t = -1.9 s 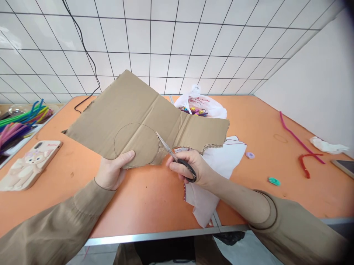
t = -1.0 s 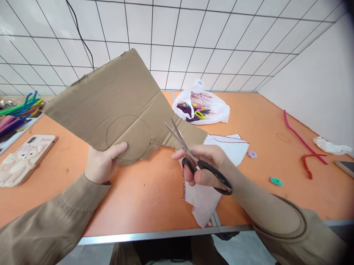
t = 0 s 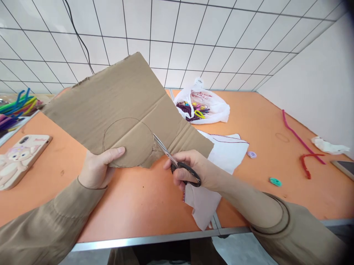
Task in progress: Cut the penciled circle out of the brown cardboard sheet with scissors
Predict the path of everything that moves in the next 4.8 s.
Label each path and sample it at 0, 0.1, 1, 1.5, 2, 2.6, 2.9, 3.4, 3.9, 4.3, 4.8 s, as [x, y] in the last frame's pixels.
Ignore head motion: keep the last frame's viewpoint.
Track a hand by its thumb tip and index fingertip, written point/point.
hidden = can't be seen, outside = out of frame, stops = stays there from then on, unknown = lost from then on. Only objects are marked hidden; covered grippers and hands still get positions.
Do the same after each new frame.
brown cardboard sheet: [127, 114] [130, 118] [131, 116] [137, 121] [121, 113] [134, 124] [137, 127] [135, 127] [135, 123] [125, 117] [129, 123]
black-handled scissors: [173, 160] [171, 159] [171, 160] [173, 157] [188, 148] [176, 159] [171, 160] [170, 162] [170, 159] [174, 166] [176, 154]
left hand: [126, 145]/[115, 120] [128, 146]/[119, 123] [133, 149]/[122, 124] [134, 149]/[125, 128] [123, 142]/[111, 117] [125, 145]/[119, 117] [125, 146]/[123, 124] [126, 147]/[123, 125] [127, 146]/[120, 122] [120, 143]/[110, 116] [122, 145]/[116, 119]
right hand: [168, 177]/[167, 171] [167, 176]/[166, 171] [162, 180]/[164, 170] [163, 170]/[171, 172] [193, 163]/[175, 166] [179, 170]/[175, 178] [167, 173]/[168, 178] [165, 176]/[169, 179] [168, 176]/[171, 177] [194, 176]/[168, 186] [181, 162]/[169, 171]

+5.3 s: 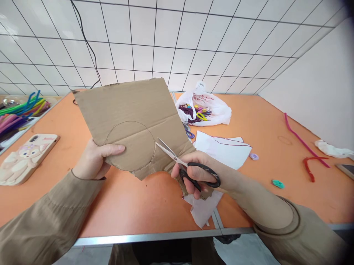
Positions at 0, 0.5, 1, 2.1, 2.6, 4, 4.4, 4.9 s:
brown cardboard sheet: [138, 127] [140, 128] [141, 128] [146, 135] [147, 136] [148, 142] stops
left hand: [129, 145]/[125, 119] [131, 147]/[128, 123] [132, 145]/[127, 122] [131, 149]/[133, 128] [131, 149]/[130, 124] [129, 150]/[129, 129] [131, 152]/[130, 125] [131, 151]/[131, 128]
right hand: [177, 171]/[174, 177] [170, 177]/[172, 180] [170, 175]/[174, 178] [172, 174]/[174, 180] [173, 178]/[179, 183] [189, 169]/[177, 184] [177, 172]/[172, 183] [168, 173]/[175, 185]

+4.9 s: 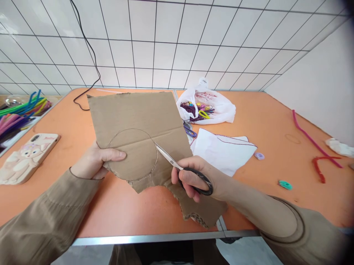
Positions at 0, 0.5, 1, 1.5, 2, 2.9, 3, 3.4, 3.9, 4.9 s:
brown cardboard sheet: [148, 141] [150, 145] [148, 147] [149, 145] [148, 146] [148, 155] [141, 151] [146, 147] [153, 132] [141, 131]
black-handled scissors: [173, 162] [173, 163] [174, 166] [170, 168] [170, 166] [171, 178] [174, 178] [194, 128] [199, 121] [205, 117]
left hand: [131, 150]/[131, 127] [130, 153]/[132, 131] [127, 153]/[130, 134] [124, 153]/[129, 133] [127, 152]/[129, 135] [111, 158]/[121, 137] [108, 154]/[117, 132] [103, 148]/[116, 124] [114, 133]/[122, 122] [121, 134]/[115, 119]
right hand: [169, 174]/[177, 185] [169, 176]/[180, 185] [170, 177]/[180, 188] [166, 186]/[173, 190] [166, 180]/[174, 189] [188, 184]/[174, 202] [198, 183]/[176, 204] [187, 136]/[180, 134] [182, 129]/[175, 120] [190, 125]/[191, 120]

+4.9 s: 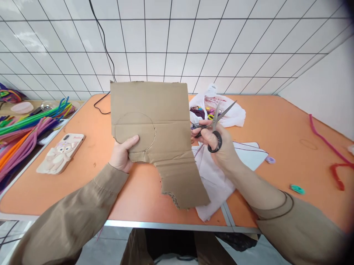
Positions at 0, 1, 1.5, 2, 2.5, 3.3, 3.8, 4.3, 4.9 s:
black-handled scissors: [215, 122] [169, 150] [170, 153] [171, 151] [170, 150] [172, 151] stops
left hand: [140, 135]/[133, 122] [137, 134]/[131, 119] [138, 134]/[130, 119] [139, 135]/[128, 117] [143, 140]/[139, 124] [144, 144]/[137, 124] [143, 143]/[137, 125] stops
right hand: [201, 128]/[201, 124] [169, 152]/[164, 165] [168, 156]/[161, 169] [170, 154]/[161, 164] [170, 151]/[160, 162] [169, 153]/[167, 169] [165, 157]/[170, 169] [178, 147]/[169, 167] [174, 150]/[169, 168]

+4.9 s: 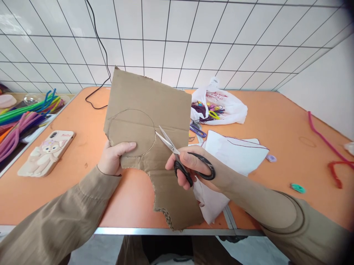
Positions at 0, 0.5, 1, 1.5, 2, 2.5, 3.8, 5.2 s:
brown cardboard sheet: [154, 137] [155, 137] [153, 136] [156, 144] [155, 140] [156, 137] [155, 143] [152, 143]
left hand: [137, 142]/[132, 121] [139, 144]/[133, 122] [139, 146]/[134, 123] [140, 143]/[133, 125] [135, 142]/[129, 121] [138, 145]/[133, 121] [132, 142]/[127, 120] [129, 139]/[127, 119]
right hand: [177, 152]/[169, 170] [174, 151]/[170, 170] [170, 156]/[173, 174] [169, 152]/[172, 172] [184, 152]/[172, 172] [179, 150]/[169, 171] [179, 155]/[175, 174] [183, 156]/[172, 170]

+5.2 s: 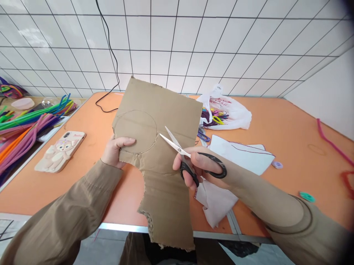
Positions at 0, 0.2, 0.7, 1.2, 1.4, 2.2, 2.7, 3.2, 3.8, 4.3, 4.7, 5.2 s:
brown cardboard sheet: [158, 145] [158, 144] [161, 142] [161, 138] [161, 138] [159, 137] [161, 138] [162, 139] [162, 139] [160, 143] [163, 145] [163, 145]
left hand: [136, 139]/[135, 122] [137, 140]/[135, 122] [142, 143]/[138, 121] [146, 147]/[142, 127] [146, 148]/[142, 126] [142, 143]/[138, 126] [145, 145]/[140, 125] [146, 148]/[141, 126] [146, 148]/[141, 127] [142, 142]/[136, 124] [146, 144]/[142, 127] [146, 145]/[142, 126]
right hand: [187, 155]/[176, 170] [185, 152]/[175, 170] [180, 154]/[175, 172] [171, 167]/[178, 176] [170, 168]/[181, 179] [194, 152]/[179, 170] [188, 151]/[178, 170] [181, 158]/[183, 174] [178, 163]/[185, 176] [194, 152]/[182, 174] [193, 147]/[182, 169] [192, 149]/[182, 171]

